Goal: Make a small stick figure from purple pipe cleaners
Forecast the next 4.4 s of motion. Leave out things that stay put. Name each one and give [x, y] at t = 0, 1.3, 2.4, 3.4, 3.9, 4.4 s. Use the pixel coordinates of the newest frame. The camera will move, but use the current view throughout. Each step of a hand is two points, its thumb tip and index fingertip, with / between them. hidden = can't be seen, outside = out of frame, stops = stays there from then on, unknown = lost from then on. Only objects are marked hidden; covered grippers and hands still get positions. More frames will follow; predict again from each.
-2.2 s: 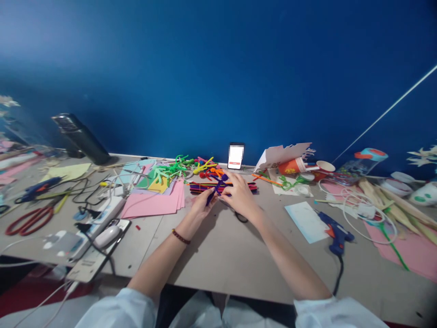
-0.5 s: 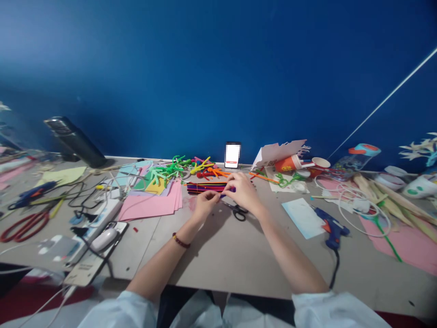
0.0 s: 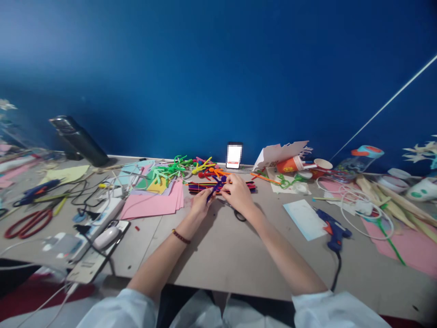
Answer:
purple pipe cleaner stick figure: [218, 187] [235, 209] [219, 190] [217, 186] stops
left hand: [212, 189]/[213, 189] [228, 208]/[227, 209] [216, 191]/[215, 193] [212, 188]/[211, 190] [216, 190]/[216, 191] [221, 192]/[220, 190]
right hand: [222, 190]/[222, 194] [233, 203]/[233, 203] [224, 189]/[221, 190] [218, 188]/[217, 191] [220, 187]/[217, 186] [220, 187]/[218, 186]

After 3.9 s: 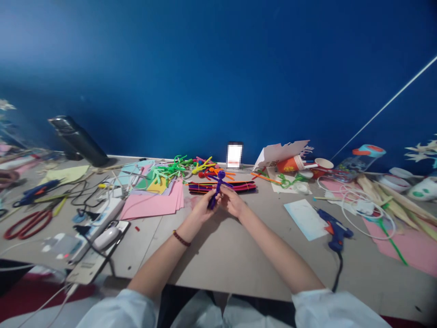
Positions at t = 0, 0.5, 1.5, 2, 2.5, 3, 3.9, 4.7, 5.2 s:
left hand: [216, 190]/[216, 191] [221, 192]/[221, 190] [220, 190]/[223, 195] [220, 193]/[220, 191] [220, 194]/[223, 193] [223, 194]/[224, 198] [222, 193]/[223, 194] [221, 192]/[219, 190] [219, 191]/[218, 190]

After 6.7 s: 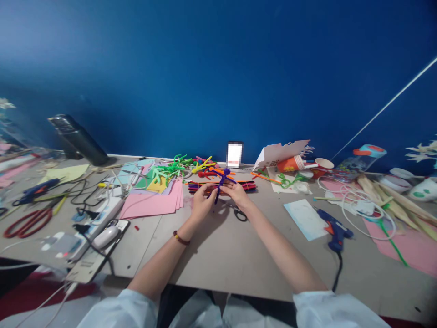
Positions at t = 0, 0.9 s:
left hand: [217, 189]/[217, 187] [222, 192]/[221, 194]

